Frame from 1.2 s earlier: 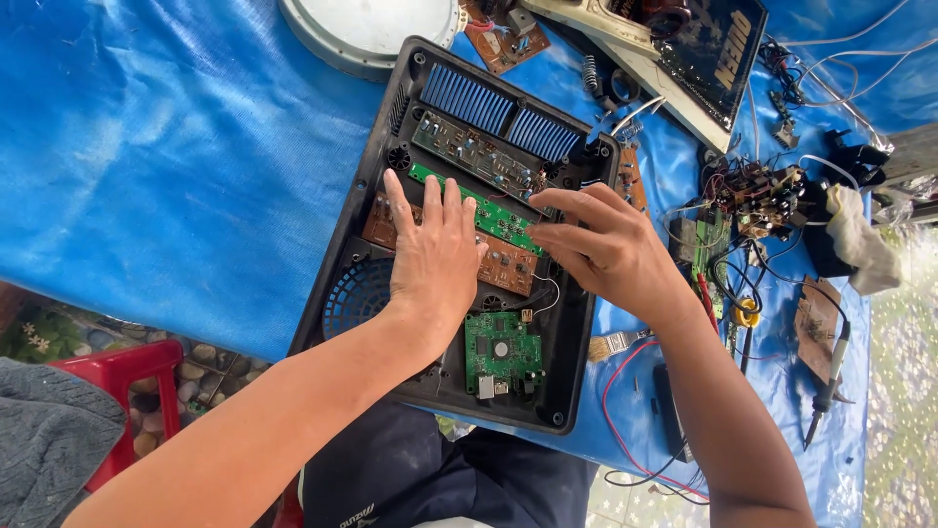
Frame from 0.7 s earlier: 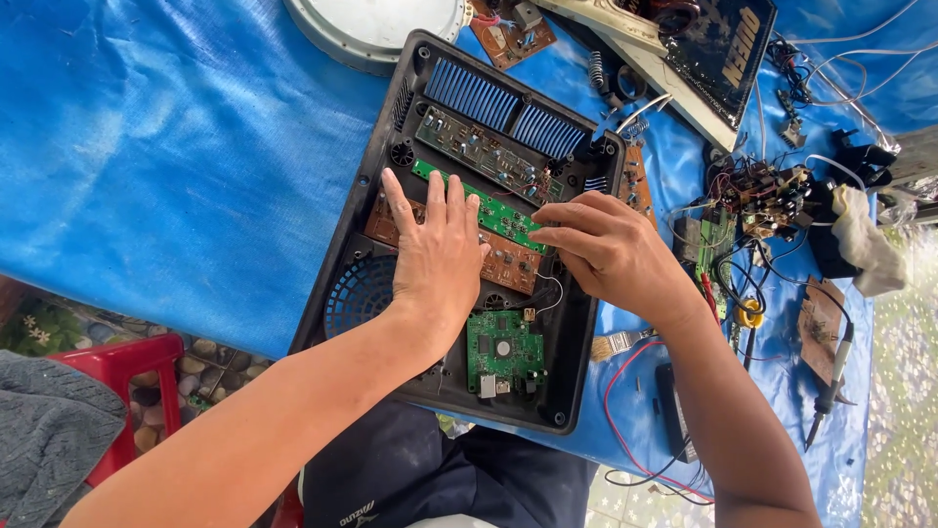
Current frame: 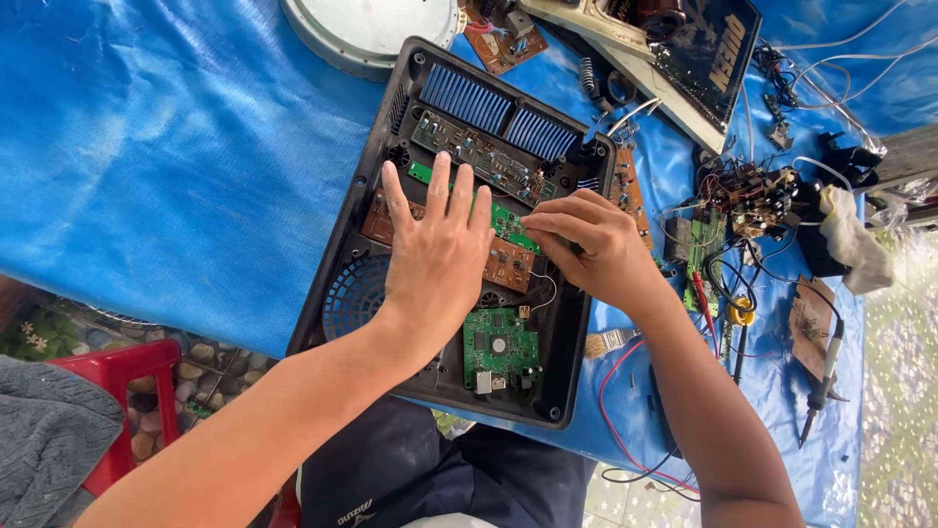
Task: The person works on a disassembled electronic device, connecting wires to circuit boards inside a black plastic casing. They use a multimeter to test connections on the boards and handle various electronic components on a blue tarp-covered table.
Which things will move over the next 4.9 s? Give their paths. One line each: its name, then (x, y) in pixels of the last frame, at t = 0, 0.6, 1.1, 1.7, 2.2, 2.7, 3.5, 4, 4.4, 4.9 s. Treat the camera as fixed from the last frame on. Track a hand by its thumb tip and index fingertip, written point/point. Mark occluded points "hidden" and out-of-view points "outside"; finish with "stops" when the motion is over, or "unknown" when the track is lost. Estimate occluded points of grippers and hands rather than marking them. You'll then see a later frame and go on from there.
thin reddish-brown wire: (519, 221) (515, 234) (508, 242) (546, 205) (539, 219) (535, 205) (526, 195) stops
left hand: (490, 233)/(482, 199) (503, 243)/(494, 242) (475, 244)/(484, 248) (466, 255)/(454, 218) (415, 242)/(370, 173) (395, 244)/(356, 179) (390, 251)/(355, 178) stops
right hand: (529, 231)/(522, 225) (533, 234)/(524, 230) (521, 248)/(521, 243) (559, 196)/(557, 190) (564, 190)/(563, 181) (543, 172)/(542, 164) (543, 164)/(532, 167) stops

